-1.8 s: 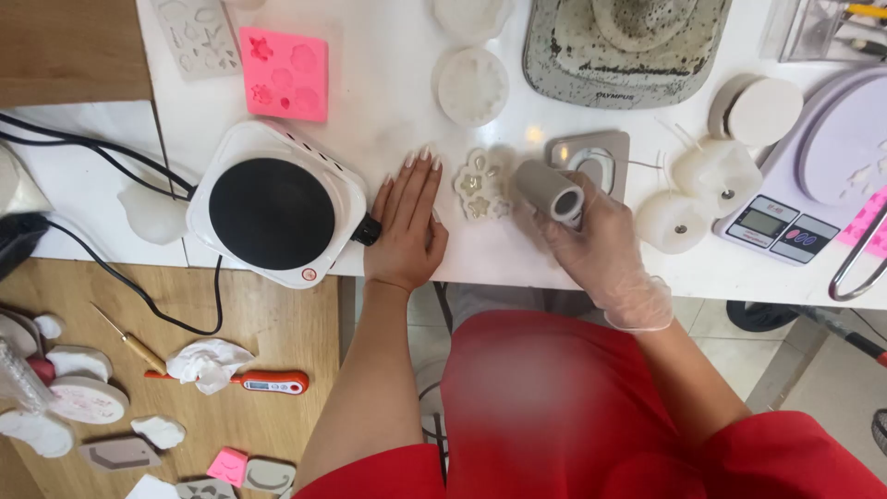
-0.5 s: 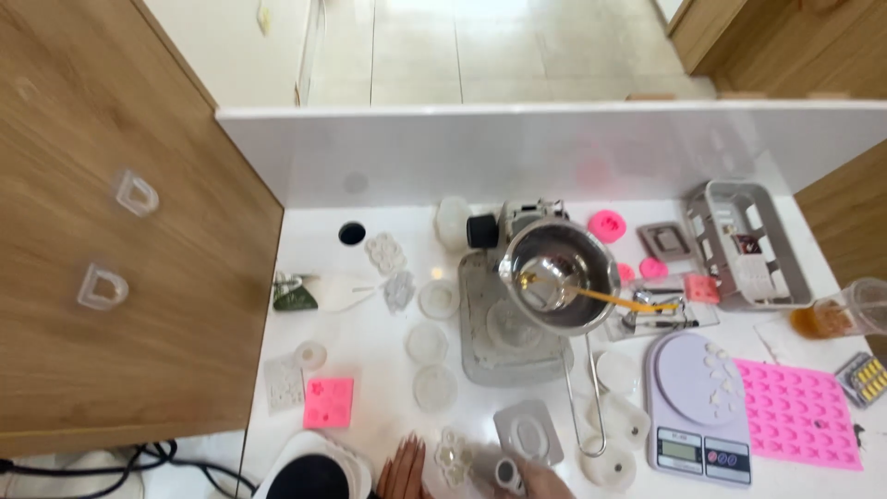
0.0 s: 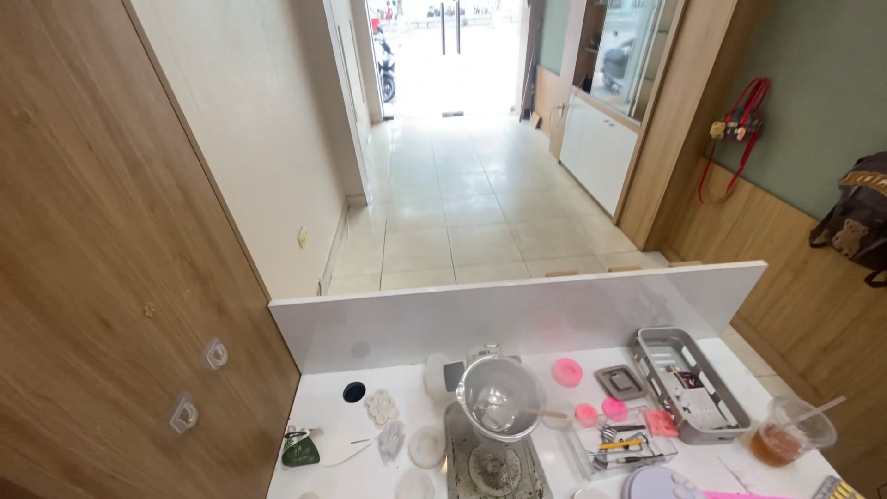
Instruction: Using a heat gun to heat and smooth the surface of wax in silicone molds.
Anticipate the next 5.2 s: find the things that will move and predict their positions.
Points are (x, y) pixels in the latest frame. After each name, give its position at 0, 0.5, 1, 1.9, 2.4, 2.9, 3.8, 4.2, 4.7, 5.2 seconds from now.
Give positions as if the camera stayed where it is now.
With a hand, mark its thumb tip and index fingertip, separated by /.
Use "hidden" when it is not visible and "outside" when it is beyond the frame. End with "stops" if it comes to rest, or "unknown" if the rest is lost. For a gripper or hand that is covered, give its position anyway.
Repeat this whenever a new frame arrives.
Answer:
gray handheld heat gun: hidden outside outside outside outside (551, 460) (530, 474) outside outside outside
gray oval-ring silicone mold: outside outside outside outside (400, 486) (391, 429) (411, 473) outside outside outside

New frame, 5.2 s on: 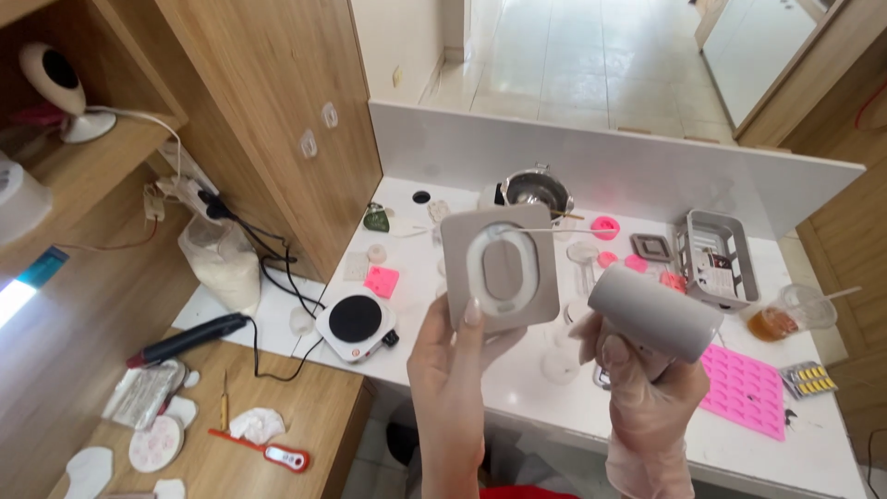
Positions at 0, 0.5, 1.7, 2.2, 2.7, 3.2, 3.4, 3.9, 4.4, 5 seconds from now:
gray handheld heat gun: (650, 328) (625, 322) (565, 335) (545, 321) (527, 371) (543, 331) (530, 351) (570, 327) (544, 351) (566, 343)
gray oval-ring silicone mold: (500, 268) (481, 285) (483, 307) (473, 317) (462, 313) (478, 319) (480, 317) (474, 323) (489, 326) (476, 322)
left hand: (474, 312)/(485, 282) (454, 328)/(446, 279) (468, 338)/(493, 298) (443, 326)/(491, 303) (427, 316)/(473, 297) (479, 322)/(499, 319) (475, 327)/(499, 337) (462, 327)/(487, 302) (455, 328)/(505, 323) (444, 323)/(488, 305)
right hand: (607, 347)/(616, 341) (586, 345)/(586, 336) (537, 362)/(529, 342) (516, 344)/(534, 339) (521, 401)/(530, 366) (519, 357)/(541, 342) (510, 379)/(534, 365) (545, 357)/(562, 340) (523, 383)/(542, 367) (551, 373)/(572, 348)

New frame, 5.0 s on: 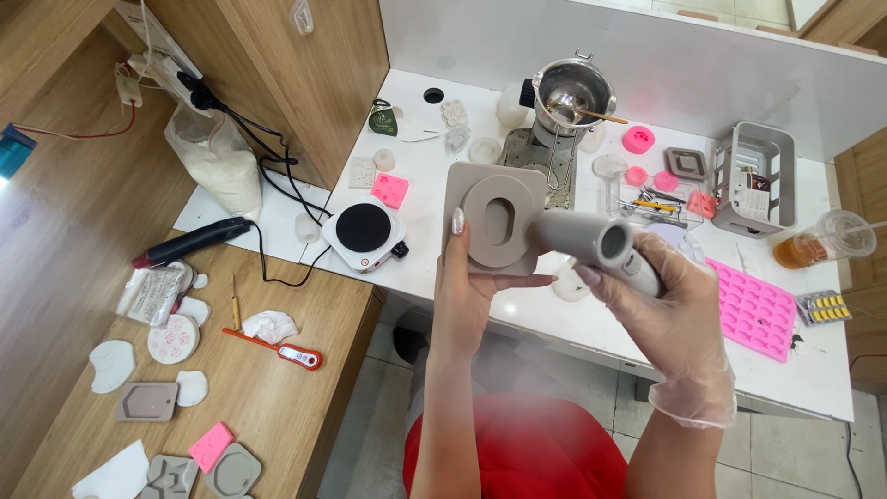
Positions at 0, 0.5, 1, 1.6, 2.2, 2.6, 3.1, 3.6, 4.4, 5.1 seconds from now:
gray handheld heat gun: (596, 245) (594, 234) (554, 277) (564, 257) (580, 232) (548, 265) (591, 219) (557, 257) (575, 237) (551, 258)
gray oval-ring silicone mold: (495, 219) (515, 226) (486, 215) (510, 220) (486, 208) (510, 199) (508, 206) (500, 198) (514, 197) (502, 198)
left hand: (459, 218)/(510, 201) (490, 221)/(537, 217) (453, 215)/(506, 202) (491, 222)/(521, 224) (453, 222)/(491, 200) (472, 219)/(504, 205) (480, 215)/(514, 203) (467, 211)/(511, 200) (484, 209)/(504, 193) (474, 200)/(506, 180)
right hand: (575, 277)/(601, 251) (571, 269)/(593, 252) (550, 313)/(560, 267) (542, 294)/(560, 253) (569, 274)/(586, 230) (556, 304)/(554, 243) (576, 263)/(601, 214) (565, 293)/(564, 239) (580, 274)/(581, 221) (566, 288)/(559, 243)

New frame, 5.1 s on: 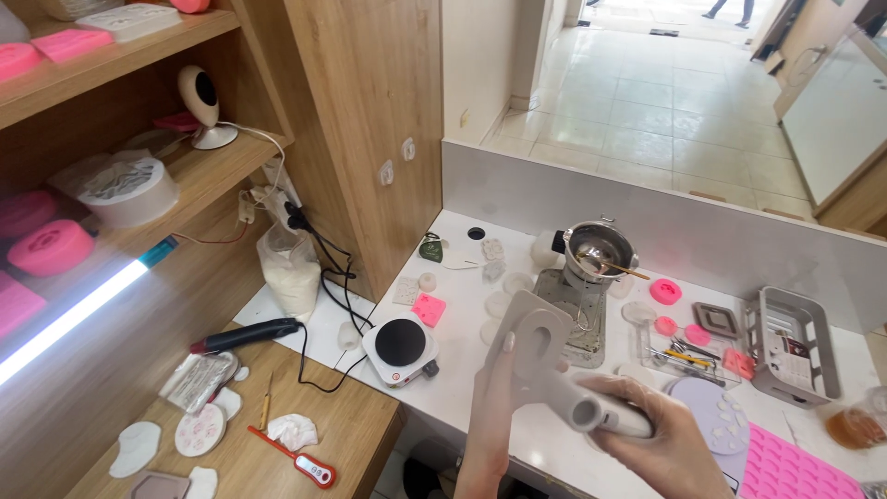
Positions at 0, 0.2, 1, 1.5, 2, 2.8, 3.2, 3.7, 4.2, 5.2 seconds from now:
gray handheld heat gun: (579, 406) (604, 373) (605, 407) (661, 379) (674, 353) (632, 333) (704, 287) (647, 316) (681, 316) (644, 328)
gray oval-ring silicone mold: (534, 344) (539, 351) (552, 366) (554, 359) (527, 332) (506, 288) (504, 294) (525, 298) (535, 302) (542, 306)
left hand: (509, 343)/(538, 327) (521, 351)/(544, 339) (543, 374)/(554, 351) (521, 373)/(547, 351) (515, 359)/(530, 324) (493, 319)/(511, 276) (497, 334)/(504, 280) (498, 345)/(523, 283) (509, 346)/(537, 293) (509, 337)/(549, 307)
right hand: (594, 440)/(587, 392) (599, 411)/(612, 373) (603, 447)/(619, 409) (657, 411)/(646, 390) (654, 400)/(655, 366) (641, 376)/(640, 347) (703, 318)/(673, 308) (653, 365)/(638, 344) (668, 375)/(670, 345) (649, 381)/(669, 338)

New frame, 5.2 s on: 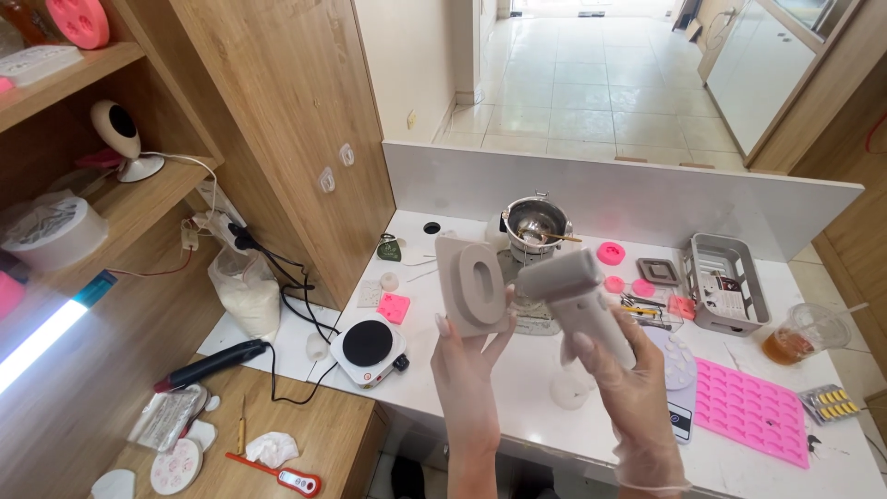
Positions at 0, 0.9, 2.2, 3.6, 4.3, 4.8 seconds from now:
gray handheld heat gun: (571, 295) (575, 309) (572, 310) (571, 318) (576, 302) (575, 304)
gray oval-ring silicone mold: (473, 286) (484, 292) (507, 298) (514, 312) (516, 303) (513, 305)
left hand: (443, 318)/(481, 287) (461, 324)/(484, 299) (466, 318)/(501, 309) (468, 322)/(503, 308) (470, 317)/(504, 310) (473, 320)/(509, 316)
right hand: (579, 342)/(595, 302) (584, 352)/(592, 323) (580, 343)/(590, 313) (578, 351)/(585, 319) stops

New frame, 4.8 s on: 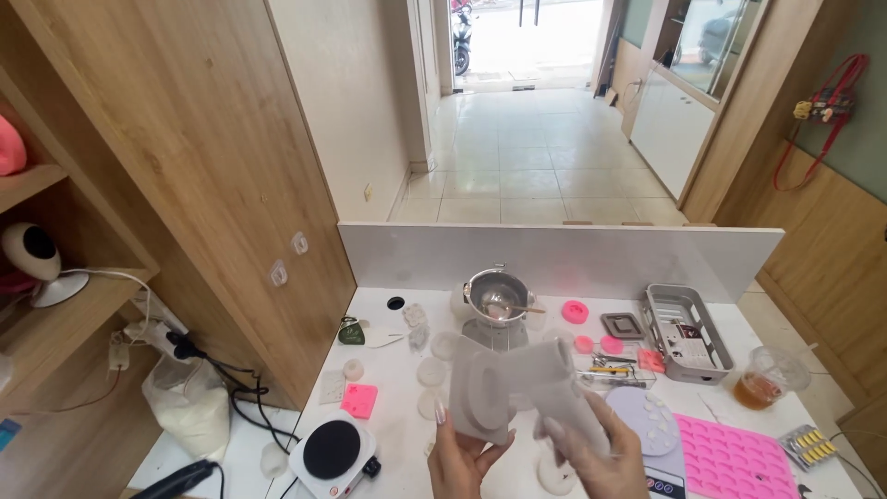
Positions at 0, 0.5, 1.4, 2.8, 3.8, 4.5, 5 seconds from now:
gray handheld heat gun: (546, 385) (554, 376) (586, 374) (590, 377) (581, 392) (591, 389) (586, 386)
gray oval-ring silicone mold: (482, 390) (474, 380) (504, 385) stops
left hand: (441, 413)/(480, 401) (444, 413)/(474, 386) (468, 409)/(503, 388) (537, 433)/(519, 393) (528, 428)/(515, 395) stops
right hand: (553, 439)/(556, 399) (566, 423)/(571, 387) (584, 426)/(590, 391) (591, 424)/(599, 387) (599, 434)/(593, 400) (596, 430)/(607, 393) (591, 434)/(607, 389)

